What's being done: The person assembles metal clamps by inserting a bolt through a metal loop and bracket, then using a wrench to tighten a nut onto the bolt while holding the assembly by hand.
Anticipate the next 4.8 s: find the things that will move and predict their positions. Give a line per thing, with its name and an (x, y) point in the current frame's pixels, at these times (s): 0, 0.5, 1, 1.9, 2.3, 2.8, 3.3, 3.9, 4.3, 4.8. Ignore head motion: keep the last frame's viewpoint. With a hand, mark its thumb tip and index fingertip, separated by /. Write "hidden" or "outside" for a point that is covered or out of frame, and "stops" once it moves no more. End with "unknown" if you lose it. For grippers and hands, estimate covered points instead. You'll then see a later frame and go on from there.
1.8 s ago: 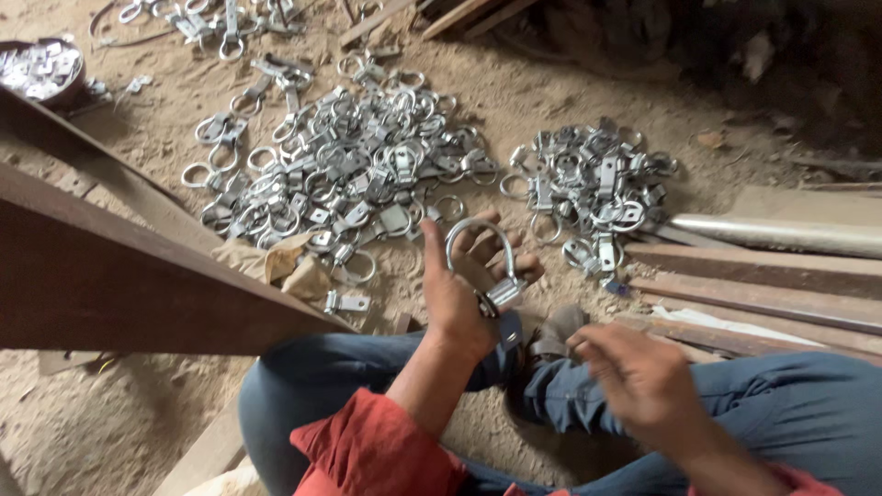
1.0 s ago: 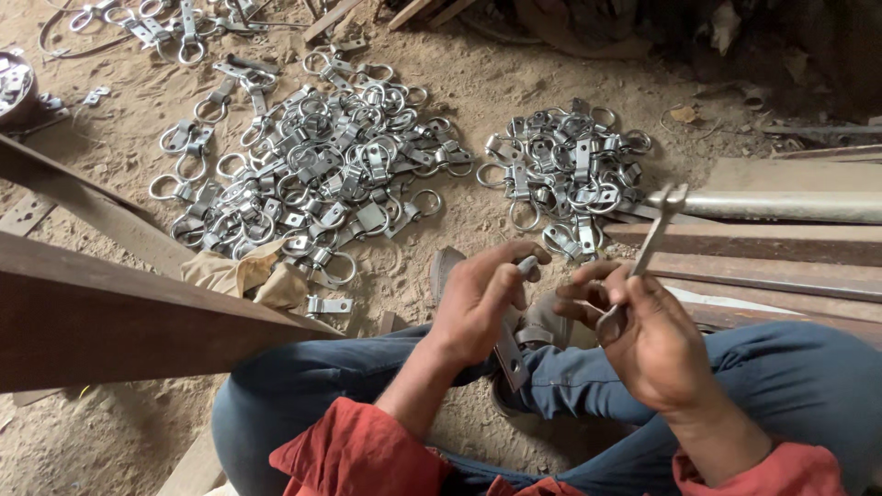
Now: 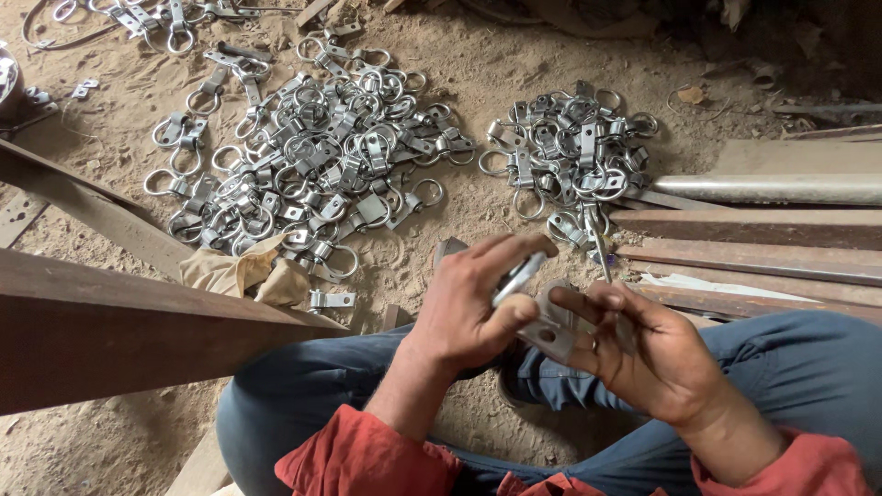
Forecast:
open-ended steel wrench: (605, 273) (593, 283) (549, 325) (608, 285) (561, 301) (564, 292) (826, 306) (649, 315) (594, 292) (613, 289)
metal loop clamp with bracket: (531, 306) (512, 278) (469, 282) (458, 275) (484, 291) (483, 294) (477, 269) (478, 267) (481, 269) (488, 273)
left hand: (535, 302)/(547, 247) (528, 289)/(525, 239) (423, 245)/(478, 211) (366, 212)/(454, 194) (398, 219)/(480, 210) (394, 231)/(481, 212) (397, 250)/(464, 231) (395, 245)/(467, 227) (403, 243)/(473, 236) (407, 240)/(482, 236)
right hand: (623, 282)/(617, 303) (598, 304)/(576, 310) (561, 345)/(543, 328) (584, 303)/(571, 305) (570, 309)/(549, 327) (572, 312)/(544, 327) (790, 377)/(739, 349) (636, 313)/(624, 301) (595, 305)/(581, 297) (619, 295)/(614, 276)

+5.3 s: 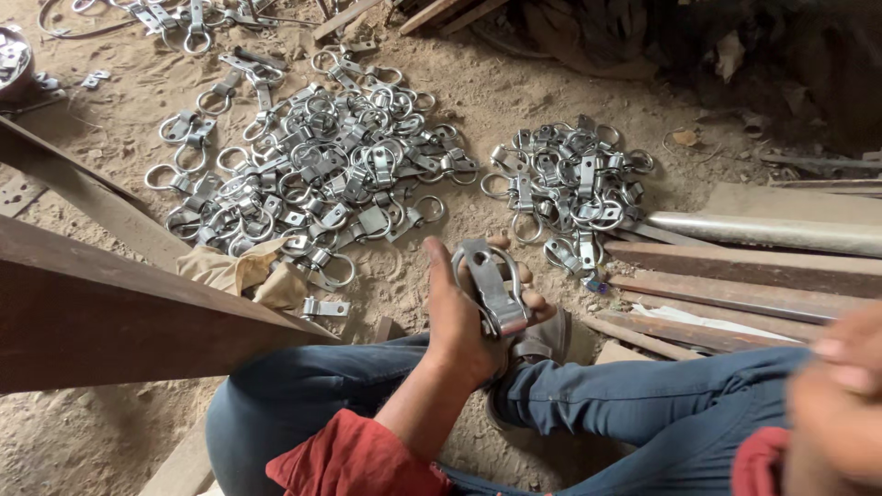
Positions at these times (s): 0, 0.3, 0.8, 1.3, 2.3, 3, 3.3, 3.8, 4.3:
open-ended steel wrench: (634, 310) (645, 309) (664, 280) (639, 293) (551, 337) (598, 292) (624, 285) (612, 313) (613, 333)
metal loop clamp with bracket: (492, 289) (502, 293) (542, 308) (508, 315) (480, 289) (526, 325) (541, 310) (521, 316) (467, 285)
left hand: (426, 243)/(503, 247) (443, 237)/(522, 243) (536, 273)/(566, 282) (463, 234)/(524, 240) (401, 225)/(483, 223) (522, 293)/(536, 256) (564, 323)/(555, 275) (522, 290)/(525, 251) (389, 224)/(477, 223)
right hand: (651, 324)/(650, 309) (626, 314)/(617, 305) (629, 301)/(606, 306) (614, 335)/(594, 359) (561, 352)/(555, 344) (615, 307)/(600, 338) (628, 308)/(602, 325) (601, 348)/(580, 357) (606, 367)/(590, 361)

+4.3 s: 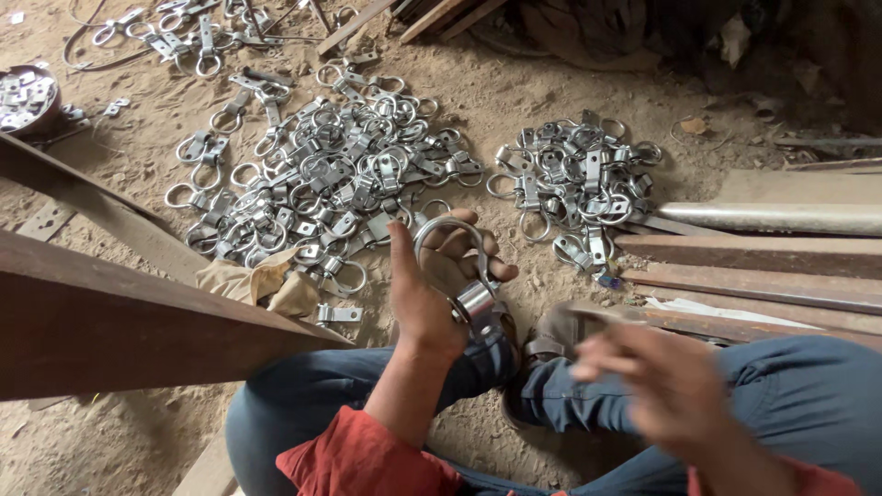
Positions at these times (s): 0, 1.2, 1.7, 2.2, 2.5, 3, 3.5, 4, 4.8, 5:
open-ended steel wrench: (613, 324) (582, 299) (645, 258) (612, 293) (562, 335) (770, 415) (587, 349) (572, 301) (652, 270) (614, 297)
metal loop clamp with bracket: (466, 282) (501, 308) (556, 327) (539, 300) (493, 309) (487, 292) (486, 297) (501, 303) (513, 307) (485, 285)
left hand: (386, 226)/(473, 221) (450, 242)/(496, 229) (563, 309)/(558, 324) (536, 274)/(543, 279) (445, 227)/(503, 238) (418, 228)/(495, 229) (406, 239)/(487, 233) (424, 237)/(506, 236) (484, 246)/(538, 266) (419, 238)/(491, 240)
right hand: (608, 358)/(592, 353) (596, 323)/(579, 353) (653, 281)/(629, 313) (612, 330)/(591, 352) (568, 366)/(557, 395) (577, 363)/(572, 359) (570, 364)/(566, 357) (572, 329)/(549, 347) (643, 299)/(614, 322) (795, 389)/(733, 373)

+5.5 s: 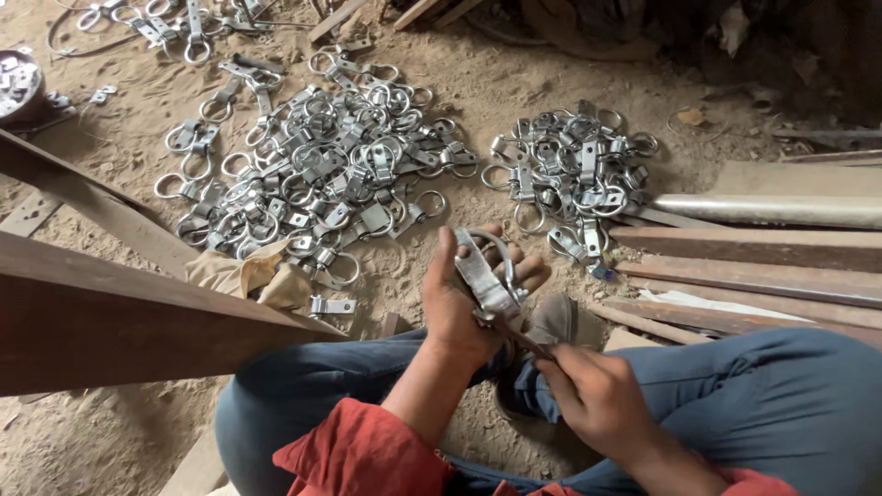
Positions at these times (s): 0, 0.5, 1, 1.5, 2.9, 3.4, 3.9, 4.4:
open-ended steel wrench: (531, 346) (732, 424) (709, 408) (605, 291) outside (659, 151) (527, 281) (520, 290)
metal loop clamp with bracket: (489, 280) (495, 289) (495, 283) (471, 277) (550, 232) (492, 254) (500, 338) hidden
left hand: (436, 226)/(496, 225) (446, 234)/(511, 232) (451, 230)/(518, 228) (455, 237)/(470, 246) (484, 157)/(567, 158) (495, 204)/(501, 210) (526, 335)/(536, 322) (516, 292)/(510, 288)
right hand: (541, 360)/(548, 360) (606, 371)/(596, 363) (590, 361)/(580, 359) (601, 329)/(575, 341) (689, 354)/(680, 329) (674, 171)/(662, 160) (545, 290)/(536, 275) (548, 307)/(540, 289)

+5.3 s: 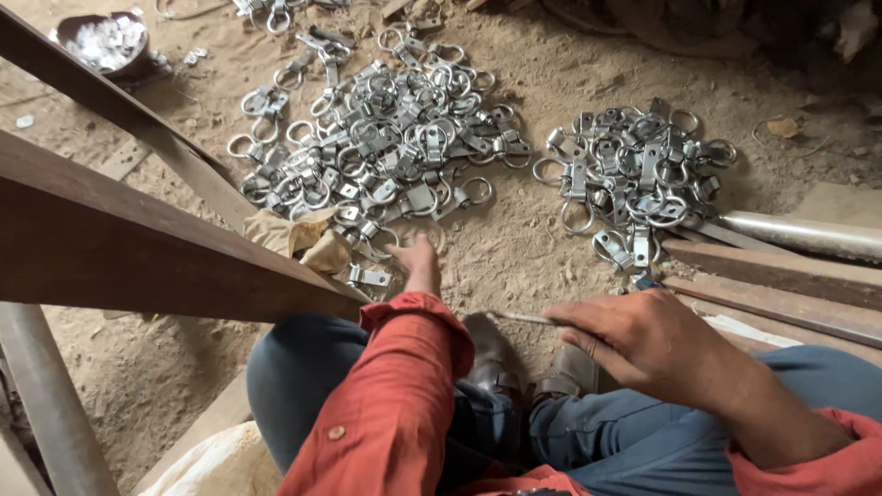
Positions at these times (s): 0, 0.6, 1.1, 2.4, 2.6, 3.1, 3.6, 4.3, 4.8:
open-ended steel wrench: (540, 320) (540, 318) (537, 312) (548, 292) (600, 251) (647, 210) (629, 308) (610, 267) (639, 241)
metal loop clamp with bracket: (372, 237) (372, 237) (362, 236) (386, 187) (383, 151) (410, 412) (285, 303) (512, 263) (546, 269)
left hand: (424, 237)/(386, 242) (415, 240)/(387, 236) (401, 249)/(391, 259) (410, 168)/(412, 178) (421, 117)/(427, 113) (437, 179)/(498, 182) (405, 182)/(461, 190) (527, 208)/(538, 212) (540, 225)/(550, 246)
right hand: (570, 339)/(541, 306) (567, 335)/(550, 312) (568, 332)/(553, 312) (567, 305)/(553, 284) (605, 265)/(598, 232) (699, 244)/(676, 201) (613, 302)/(609, 300) (619, 281)/(597, 298) (637, 269)/(615, 273)

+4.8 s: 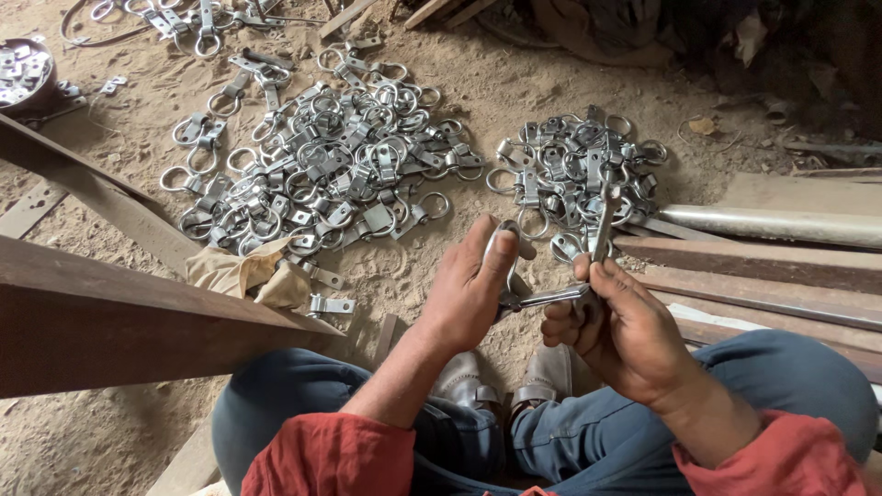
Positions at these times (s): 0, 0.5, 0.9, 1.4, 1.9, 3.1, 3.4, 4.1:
open-ended steel wrench: (601, 241) (608, 249) (541, 295) (576, 288) (553, 315) (517, 334) (518, 339) (517, 346)
metal loop clamp with bracket: (521, 282) (508, 284) (452, 258) (521, 279) (476, 280) (462, 262) (467, 266) (473, 277)
left hand: (506, 235)/(518, 254) (480, 224)/(521, 219) (394, 213)/(445, 210) (473, 232)/(502, 231) (446, 227)/(467, 244) (445, 263)/(466, 244) (430, 248)/(461, 244) (415, 253)/(468, 254)
right hand: (602, 269)/(582, 274) (611, 266)/(582, 272) (553, 324)/(526, 321) (529, 327)/(540, 291) (541, 344)/(522, 300) (522, 352)/(493, 338) (516, 349)/(497, 344) (520, 352)/(506, 380)

